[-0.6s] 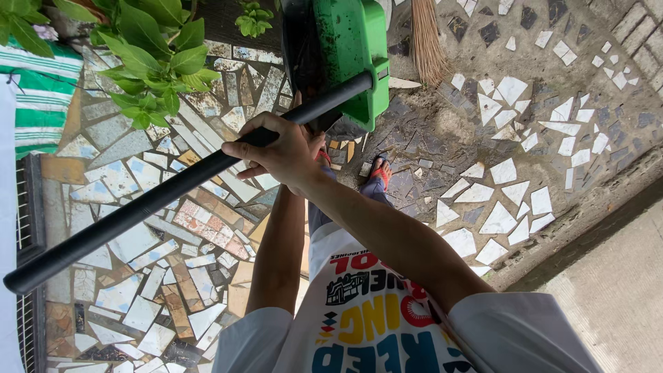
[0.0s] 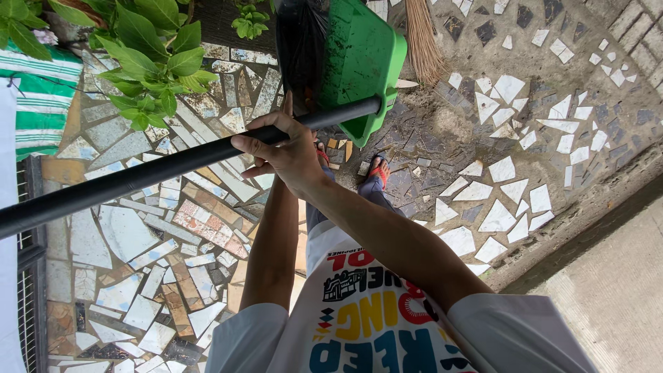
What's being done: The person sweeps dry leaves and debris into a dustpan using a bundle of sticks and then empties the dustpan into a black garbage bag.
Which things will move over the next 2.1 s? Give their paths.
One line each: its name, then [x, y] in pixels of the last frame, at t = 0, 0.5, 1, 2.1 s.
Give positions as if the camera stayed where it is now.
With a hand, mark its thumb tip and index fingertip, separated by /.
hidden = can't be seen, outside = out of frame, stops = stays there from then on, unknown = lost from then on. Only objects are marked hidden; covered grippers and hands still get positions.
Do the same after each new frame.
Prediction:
green dustpan with long black handle: [360, 75] [436, 81] [524, 136] [454, 83]
black garbage bag: [301, 50] [303, 54] [319, 81] [319, 81]
left hand: [312, 132]/[287, 113] [297, 114]/[275, 106] [482, 163]/[487, 121] [418, 74]/[414, 77]
right hand: [241, 141]/[248, 133] [424, 111]/[412, 108] [505, 132]/[494, 131] outside

